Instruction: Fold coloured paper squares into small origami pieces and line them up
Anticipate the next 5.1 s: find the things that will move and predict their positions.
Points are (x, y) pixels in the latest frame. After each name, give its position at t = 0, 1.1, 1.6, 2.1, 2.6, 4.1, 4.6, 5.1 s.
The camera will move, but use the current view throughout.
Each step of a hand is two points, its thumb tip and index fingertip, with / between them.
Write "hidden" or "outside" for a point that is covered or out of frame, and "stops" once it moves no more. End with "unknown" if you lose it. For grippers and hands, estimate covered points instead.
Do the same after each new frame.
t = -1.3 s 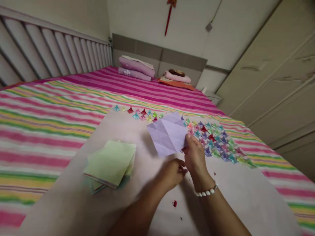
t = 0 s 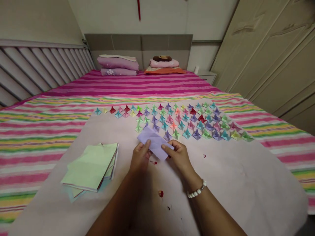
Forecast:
purple paper square: (156, 143) (154, 138) (158, 142) (161, 146) (164, 148) stops
left hand: (150, 139)/(152, 139) (157, 143)/(158, 145) (162, 148)/(160, 152) (162, 149)/(152, 143) (164, 150)/(159, 141) (156, 144)/(154, 141) (159, 146)/(157, 144) (160, 148)/(158, 145)
right hand: (162, 145)/(166, 149) (163, 145)/(166, 146) (162, 146)/(163, 145) (162, 147)/(164, 147) (165, 143)/(164, 141) (163, 145)/(167, 150) (169, 139)/(167, 150) (169, 140)/(168, 150)

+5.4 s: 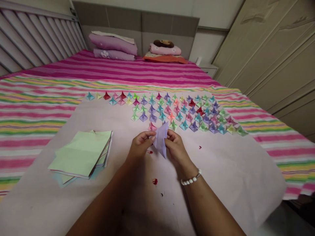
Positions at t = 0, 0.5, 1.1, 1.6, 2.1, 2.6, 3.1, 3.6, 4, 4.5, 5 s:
purple paper square: (161, 138) (160, 137) (157, 140) (157, 141) (159, 130) (157, 132) (156, 133) (154, 129) (154, 129) (155, 133) (162, 139)
left hand: (156, 137)/(155, 134) (158, 139)/(155, 130) (156, 143)/(154, 128) (153, 140)/(155, 134) (150, 130)/(152, 134) (155, 136)/(148, 125) (157, 138)/(152, 127) (155, 135)/(152, 142) (153, 133)/(153, 136) (157, 138)/(155, 143) (163, 145)/(162, 144)
right hand: (159, 138)/(160, 134) (159, 139)/(159, 134) (160, 141)/(154, 137) (161, 137)/(160, 134) (161, 133)/(164, 136) (160, 135)/(161, 137) (159, 135)/(161, 137) (154, 140)/(158, 145) (153, 141)/(158, 145) (163, 133)/(164, 135) (170, 127)/(168, 131)

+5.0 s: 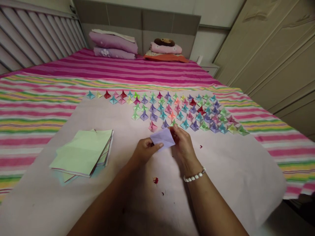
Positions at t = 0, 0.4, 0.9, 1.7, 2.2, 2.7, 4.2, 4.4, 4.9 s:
purple paper square: (163, 138) (157, 130) (156, 132) (157, 133) (158, 133) (158, 135) (159, 139) stops
left hand: (164, 144)/(163, 143) (159, 136)/(156, 133) (155, 137)/(152, 129) (152, 140)/(158, 136) (158, 138)/(158, 136) (158, 138)/(157, 132) (155, 135)/(153, 135) (154, 134)/(153, 134) (157, 135)/(158, 133)
right hand: (171, 126)/(169, 130) (159, 136)/(163, 139) (159, 136)/(162, 140) (160, 137)/(162, 138) (159, 136)/(161, 138) (159, 137)/(162, 137) (164, 133)/(165, 134) (161, 135)/(163, 135) (161, 135)/(162, 137)

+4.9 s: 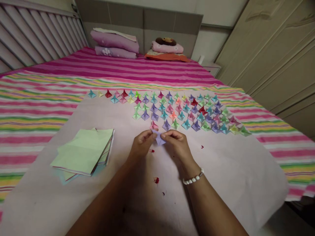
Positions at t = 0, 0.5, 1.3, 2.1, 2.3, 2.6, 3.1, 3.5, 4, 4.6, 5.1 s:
purple paper square: (159, 138) (160, 136) (162, 139) (160, 137) (160, 137) (163, 133) (160, 132) (155, 134) (149, 137) (161, 138) (161, 133)
left hand: (159, 135)/(159, 133) (157, 135)/(158, 137) (158, 136)/(159, 138) (155, 134)/(156, 134) (156, 134)/(156, 134) (158, 135)/(155, 130) (160, 136)/(152, 135) (159, 138)/(153, 131) (154, 140)/(153, 133) (156, 139)/(156, 135) (160, 141)/(162, 137)
right hand: (162, 135)/(164, 136) (165, 131)/(163, 136) (165, 132)/(165, 136) (162, 136)/(160, 134) (161, 137)/(161, 136) (165, 135)/(164, 135) (161, 135)/(161, 136) (161, 137)/(157, 137) (157, 141)/(150, 138) (165, 136)/(164, 134) (166, 132)/(166, 132)

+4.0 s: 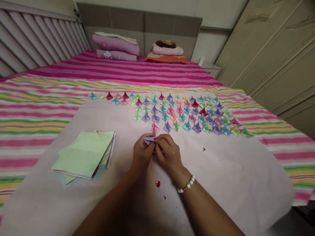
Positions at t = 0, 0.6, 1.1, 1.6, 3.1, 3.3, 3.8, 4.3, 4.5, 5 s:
purple paper square: (150, 140) (163, 141) (162, 136) (155, 134) (154, 134) (154, 134) (152, 135) (153, 136) (158, 139) (156, 137)
left hand: (155, 142)/(154, 135) (157, 142)/(157, 137) (161, 144)/(163, 139) (157, 135)/(157, 136) (160, 139)/(159, 138) (160, 139)/(159, 135) (159, 137)/(158, 138) (158, 137)/(156, 137) (163, 141)/(162, 140) (160, 140)/(159, 136)
right hand: (158, 144)/(151, 141) (166, 139)/(165, 136) (167, 135)/(167, 135) (162, 135)/(159, 141) (163, 137)/(162, 142) (163, 137)/(163, 143) (160, 138)/(160, 138) (164, 136)/(163, 135) (168, 134)/(167, 126) (160, 138)/(156, 141)

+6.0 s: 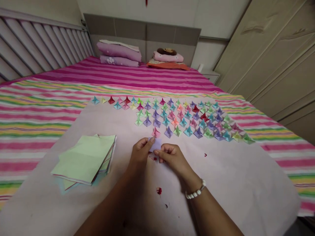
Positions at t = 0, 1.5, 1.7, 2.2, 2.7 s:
purple paper square: (155, 145) (159, 141) (161, 141) (162, 138) (161, 143)
left hand: (155, 138)/(154, 146) (162, 143)/(159, 144) (163, 144)/(160, 144) (163, 143)/(159, 140) (163, 145)/(160, 146)
right hand: (154, 150)/(160, 159) (164, 140)/(164, 148) (165, 142)/(166, 137) (164, 143)/(166, 140) (163, 145)/(164, 141)

